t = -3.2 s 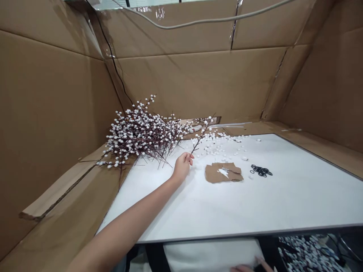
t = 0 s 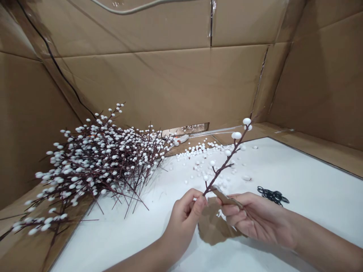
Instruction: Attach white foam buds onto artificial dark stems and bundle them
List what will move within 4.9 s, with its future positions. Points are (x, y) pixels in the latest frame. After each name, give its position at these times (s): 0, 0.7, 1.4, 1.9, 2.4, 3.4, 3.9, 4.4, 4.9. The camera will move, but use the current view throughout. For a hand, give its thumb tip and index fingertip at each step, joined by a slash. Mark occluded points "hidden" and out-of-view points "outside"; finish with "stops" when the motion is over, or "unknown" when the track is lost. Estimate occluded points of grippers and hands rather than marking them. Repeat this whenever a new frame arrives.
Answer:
dark stem with a few white buds: (228, 159) (220, 161) (218, 156) (219, 154) (213, 156) (221, 165) (222, 167) stops
small cardboard glue applicator strip: (226, 199) (224, 198) (224, 191) (226, 189) (229, 184) (237, 172) stops
left hand: (204, 197)/(203, 210) (201, 197)/(197, 211) (198, 195)/(196, 209) (199, 194)/(201, 210) (198, 192)/(200, 210) (199, 191)/(195, 211) (202, 191)/(197, 210) (205, 191)/(199, 210) (201, 192)/(200, 210)
right hand: (226, 206)/(221, 202) (221, 204)/(216, 201) (222, 193)/(221, 193) (225, 191)/(223, 191) (227, 187)/(225, 185) (236, 175)/(234, 172) (238, 176)/(234, 172) (238, 178)/(234, 173) (239, 181)/(233, 174)

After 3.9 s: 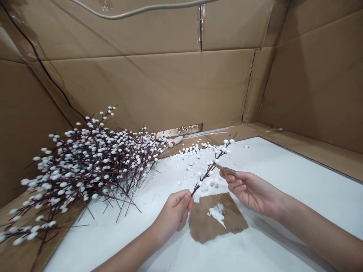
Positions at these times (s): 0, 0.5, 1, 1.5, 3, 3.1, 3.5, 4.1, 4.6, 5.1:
right hand: (227, 175)/(223, 171) (227, 177)/(223, 172) (228, 179)/(223, 174) (228, 179)/(225, 173) (227, 179)/(225, 175) (227, 178)/(225, 174) (228, 178)/(225, 173) (227, 180)/(225, 174) (227, 181)/(225, 174) (227, 183)/(227, 176)

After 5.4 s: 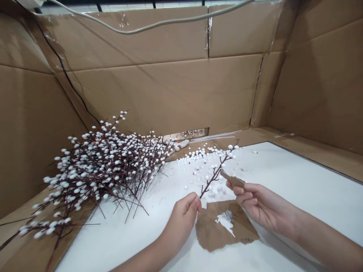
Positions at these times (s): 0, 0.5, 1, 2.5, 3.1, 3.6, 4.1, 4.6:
dark stem with a few white buds: (218, 169) (219, 169) (219, 172) (231, 180) stops
small cardboard glue applicator strip: (234, 180) (242, 167) (244, 164) (242, 165) stops
left hand: (199, 197)/(198, 214) (199, 195)/(200, 213) (201, 195)/(199, 211) (206, 203)/(202, 214) (206, 202)/(201, 214) stops
right hand: (235, 190)/(236, 184) (244, 177)/(239, 169) (247, 171)/(239, 163) (242, 175)/(239, 164) (243, 172)/(240, 166) (243, 170)/(246, 170) (242, 173)/(243, 168) (242, 175)/(247, 171)

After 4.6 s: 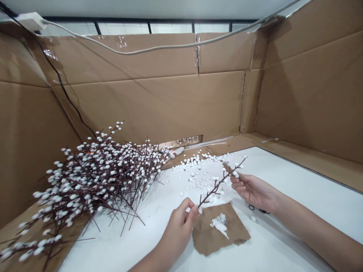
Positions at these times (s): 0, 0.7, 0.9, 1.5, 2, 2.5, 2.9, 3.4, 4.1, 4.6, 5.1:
dark stem with a few white buds: (221, 183) (220, 182) (220, 182) (220, 181) (218, 183) (219, 184) (218, 183) (215, 183) (213, 180) stops
small cardboard glue applicator strip: (230, 170) (230, 170) (230, 170) (230, 170) (231, 169) (242, 163) stops
right hand: (233, 178)/(237, 174) (233, 180)/(235, 174) (232, 179)/(234, 173) (232, 179)/(234, 173) (234, 176)/(233, 170) (241, 169)/(237, 160) (242, 168)/(237, 159) (241, 169)/(236, 160) (241, 169)/(236, 161) (240, 170)/(237, 162) (240, 169)/(235, 160)

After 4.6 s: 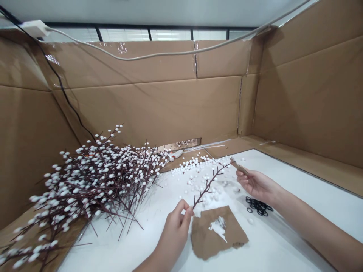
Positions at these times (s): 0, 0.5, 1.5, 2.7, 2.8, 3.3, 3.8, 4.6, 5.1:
dark stem with a few white buds: (210, 182) (210, 181) (216, 187) (217, 187) (217, 187) (216, 186) (205, 180) (191, 166) (185, 164)
small cardboard glue applicator strip: (239, 167) (240, 168) (240, 167) (240, 167) (240, 167) (239, 167) (234, 170) (232, 223) (232, 230)
left hand: (192, 206)/(190, 220) (192, 206)/(189, 219) (195, 210)/(192, 224) (195, 211)/(192, 225) (195, 211)/(192, 225) (194, 210)/(191, 224) (188, 203)/(186, 217) (184, 200)/(180, 218) (176, 196)/(178, 211)
right hand: (237, 173)/(235, 165) (238, 171)/(232, 163) (237, 171)/(236, 165) (236, 168)/(235, 161) (236, 168)/(235, 161) (237, 170)/(236, 164) (232, 173)/(228, 168) (225, 216)/(232, 217) (207, 173)/(200, 174)

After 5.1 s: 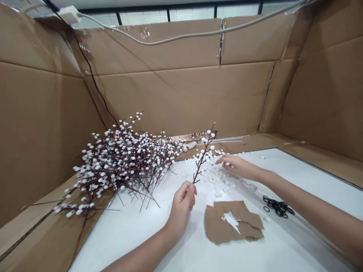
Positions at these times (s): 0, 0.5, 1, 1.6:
right hand: (223, 166)/(216, 167) (205, 165)/(202, 165) (204, 169)/(199, 171) (204, 172)/(201, 173)

